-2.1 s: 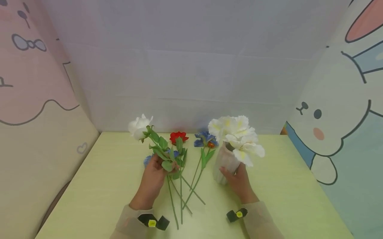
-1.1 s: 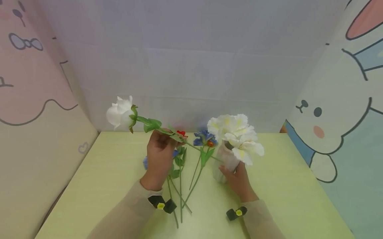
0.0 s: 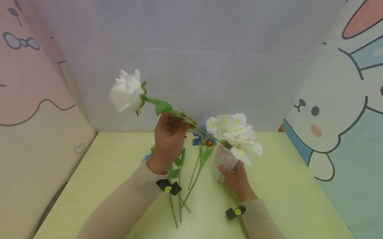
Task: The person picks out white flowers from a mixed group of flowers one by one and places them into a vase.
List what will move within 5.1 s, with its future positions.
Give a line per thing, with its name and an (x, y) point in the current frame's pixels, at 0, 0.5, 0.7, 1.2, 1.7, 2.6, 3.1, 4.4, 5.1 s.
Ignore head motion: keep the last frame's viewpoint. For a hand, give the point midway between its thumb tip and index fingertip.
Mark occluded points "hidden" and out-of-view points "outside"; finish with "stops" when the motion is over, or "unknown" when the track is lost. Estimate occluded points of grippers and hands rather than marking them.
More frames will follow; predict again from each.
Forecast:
white rose with leafy stem: (163, 106) (176, 109) (180, 111) (188, 114) (190, 115) (197, 120) (201, 118) (211, 118) (214, 117)
left hand: (185, 119) (194, 121) (197, 122) (204, 126) (206, 126) (213, 133) (215, 132) (215, 129) (214, 120)

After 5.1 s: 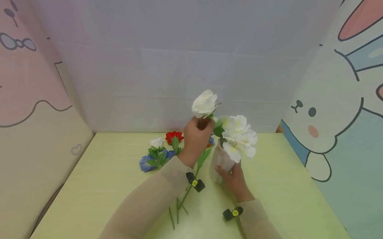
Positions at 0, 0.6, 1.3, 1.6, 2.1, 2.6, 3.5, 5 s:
white rose with broad leaves: (159, 157) (159, 157) (159, 157) (159, 157) (159, 157) (159, 157) (159, 157) (167, 155)
left hand: (212, 121) (220, 127) (211, 128) (199, 135) (173, 147) (160, 160) (161, 171) (168, 174)

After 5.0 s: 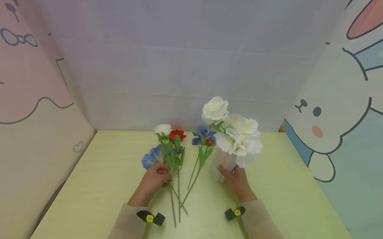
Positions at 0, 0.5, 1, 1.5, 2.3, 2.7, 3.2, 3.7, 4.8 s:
white rose with broad leaves: (169, 154) (167, 148) (155, 145) (145, 146) (142, 150) (138, 151) (132, 150) (131, 142) (137, 129)
left hand: (170, 173) (172, 167) (169, 160) (165, 157) (164, 156) (163, 153) (158, 150) (164, 140) (177, 134)

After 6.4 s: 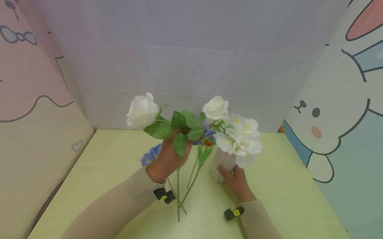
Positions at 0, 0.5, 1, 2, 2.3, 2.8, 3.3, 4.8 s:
white rose with broad leaves: (173, 125) (182, 127) (181, 126) (205, 122) (213, 121) (218, 125) (215, 120) (222, 130)
left hand: (197, 137) (202, 136) (203, 136) (219, 137) (221, 139) (223, 142) (218, 135) (219, 134)

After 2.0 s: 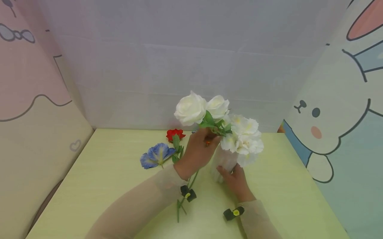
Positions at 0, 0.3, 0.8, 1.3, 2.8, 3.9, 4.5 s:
white rose with broad leaves: (205, 121) (213, 121) (218, 124) (215, 120) (222, 130) stops

